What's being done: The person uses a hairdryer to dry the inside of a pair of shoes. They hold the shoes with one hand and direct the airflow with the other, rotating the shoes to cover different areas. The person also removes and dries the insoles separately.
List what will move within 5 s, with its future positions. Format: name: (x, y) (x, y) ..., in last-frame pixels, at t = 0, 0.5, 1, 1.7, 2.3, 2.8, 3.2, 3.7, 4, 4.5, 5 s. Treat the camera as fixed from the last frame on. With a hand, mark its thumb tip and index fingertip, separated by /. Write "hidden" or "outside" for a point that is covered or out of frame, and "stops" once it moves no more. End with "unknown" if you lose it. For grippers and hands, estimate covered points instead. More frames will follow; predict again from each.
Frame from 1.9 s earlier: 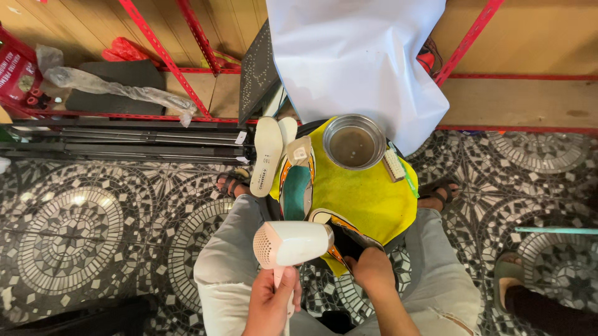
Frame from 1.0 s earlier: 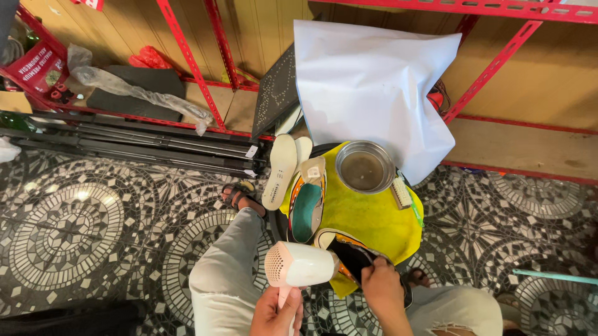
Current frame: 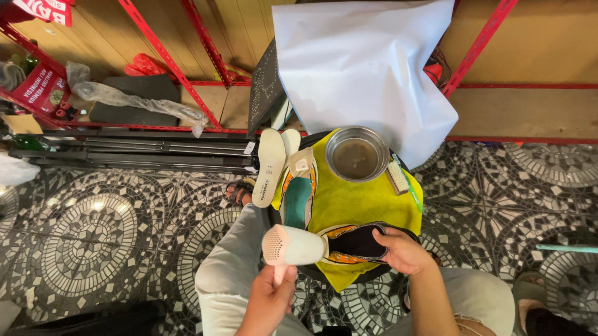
white and pink hair dryer: (292, 247) (315, 249) (331, 252) (326, 239) (340, 244) (353, 246) (352, 250) (345, 245) (343, 248) (349, 248) (357, 249)
patterned slip-on shoe with black interior: (353, 244) (358, 245) (363, 248) (358, 246) (369, 247) (376, 250) (375, 247) (371, 245) (371, 247) (373, 245) (375, 242)
left hand: (294, 269)/(295, 272) (316, 271)/(316, 275) (328, 275)/(329, 281) (330, 260)/(326, 247) (342, 266)/(341, 265) (351, 267)/(351, 268) (350, 271)/(348, 259) (343, 267)/(341, 266) (341, 269)/(342, 269) (349, 271)/(348, 268) (357, 271)/(353, 262)
right hand: (373, 233)/(368, 235) (379, 227)/(357, 237) (380, 228)/(360, 231) (380, 228)/(356, 232) (381, 228)/(358, 231) (380, 229)/(360, 232) (380, 227)/(361, 227) (384, 224)/(359, 226) (388, 222)/(355, 229) (388, 222)/(360, 223) (389, 223)/(359, 224)

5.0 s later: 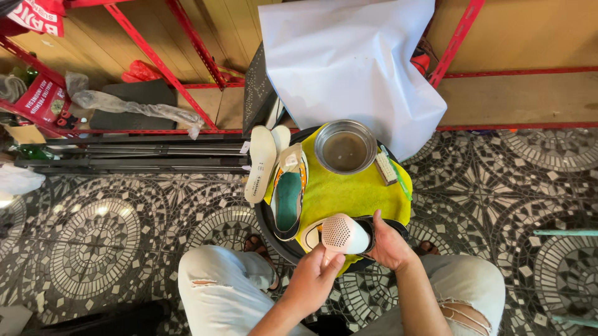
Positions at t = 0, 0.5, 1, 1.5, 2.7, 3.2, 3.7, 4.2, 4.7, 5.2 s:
white and pink hair dryer: (343, 235) (345, 234) (340, 233) (333, 229) (347, 232) (337, 226) (333, 221) (344, 232) (326, 217) (315, 212)
patterned slip-on shoe with black interior: (364, 230) (322, 234) (362, 236) (357, 236) (323, 234) (357, 236) (362, 235) (367, 234) (350, 237) (344, 236)
left hand: (342, 256)/(340, 249) (346, 254)/(340, 254) (342, 252)/(339, 253) (334, 249)/(328, 248) (345, 252)/(341, 246) (337, 245)/(329, 241) (335, 233)/(331, 237) (335, 237)/(332, 238) (328, 235)/(322, 233) (317, 231)/(315, 233)

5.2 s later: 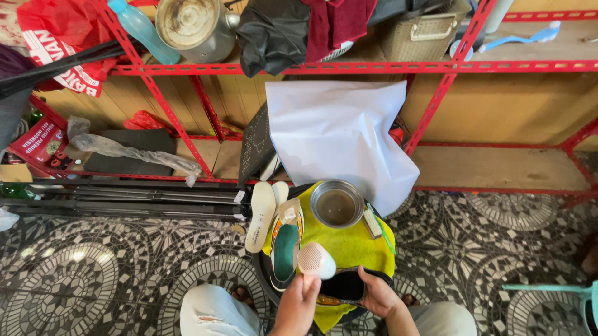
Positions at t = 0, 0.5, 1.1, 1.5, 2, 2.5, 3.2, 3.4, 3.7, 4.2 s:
white and pink hair dryer: (316, 262) (311, 262) (320, 266) (318, 266) (325, 271) (320, 269) (327, 272) (339, 282) (312, 264) (313, 266)
left hand: (318, 280)/(314, 282) (315, 280)/(309, 285) (324, 285)/(315, 290) (322, 285)/(316, 289) (328, 289)/(323, 289) (324, 286)/(319, 292) (330, 292)/(326, 293) (338, 299)/(335, 295) (317, 283)/(313, 287) (316, 285)/(311, 291)

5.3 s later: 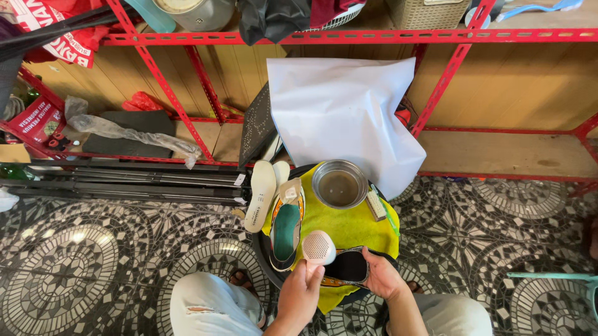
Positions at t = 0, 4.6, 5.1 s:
patterned slip-on shoe with black interior: (341, 267) (356, 264) (349, 265)
right hand: (364, 247)/(346, 248) (373, 239)/(362, 235) (363, 246)/(342, 247)

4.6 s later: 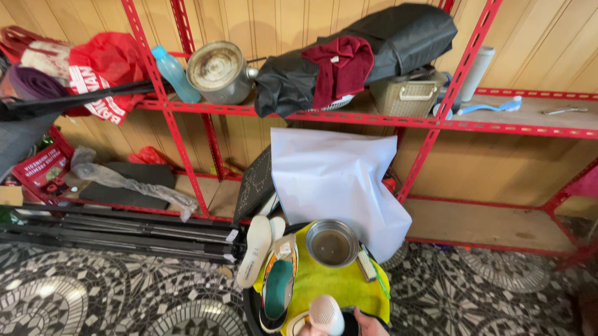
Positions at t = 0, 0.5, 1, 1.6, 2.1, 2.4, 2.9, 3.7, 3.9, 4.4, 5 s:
white and pink hair dryer: hidden (318, 311) (311, 312) (307, 311) (308, 314) (279, 301) (280, 303) (308, 317) (296, 308) (309, 313) (315, 312)
patterned slip-on shoe with black interior: (347, 324) (339, 321) (336, 323) (334, 324) (334, 324) (325, 324) (328, 325) (334, 323) (329, 323) (334, 324) (340, 325)
right hand: (363, 297)/(353, 292) (353, 300)/(333, 301) (354, 300)/(334, 303) (356, 302)/(336, 306) (338, 310)/(332, 311) (341, 313)/(339, 311) (344, 317)/(337, 313) (345, 309)/(335, 309) stops

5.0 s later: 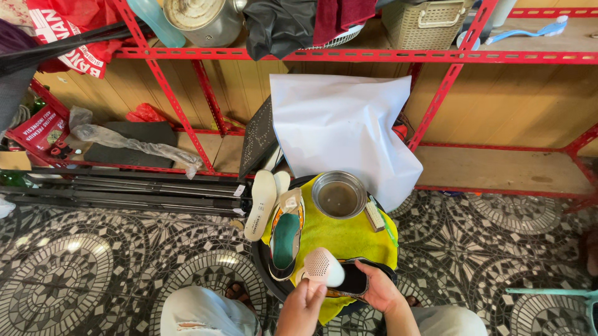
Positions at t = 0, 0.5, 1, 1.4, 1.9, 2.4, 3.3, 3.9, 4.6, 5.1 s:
white and pink hair dryer: (322, 269) (324, 268) (332, 271) (319, 262) (318, 264) (324, 268) (326, 268) (334, 265) (339, 275) (344, 273)
patterned slip-on shoe with black interior: (348, 279) (346, 279) (355, 280) (344, 278) (345, 280) (346, 279) (348, 279) (351, 281) (359, 281) (330, 277)
left hand: (323, 286)/(317, 287) (323, 285)/(313, 286) (329, 287)/(324, 284) (320, 280)/(314, 280) (320, 282)/(315, 279) (325, 287)/(313, 285) (326, 287)/(315, 288) (335, 283)/(329, 285) (338, 295)/(329, 296) (344, 292)/(333, 294)
right hand: (356, 262)/(343, 263) (368, 252)/(339, 263) (369, 251)/(339, 261) (370, 251)/(339, 263) (369, 251)/(339, 262) (368, 251)/(338, 262) (368, 251)/(338, 262) (369, 251)/(341, 259) stops

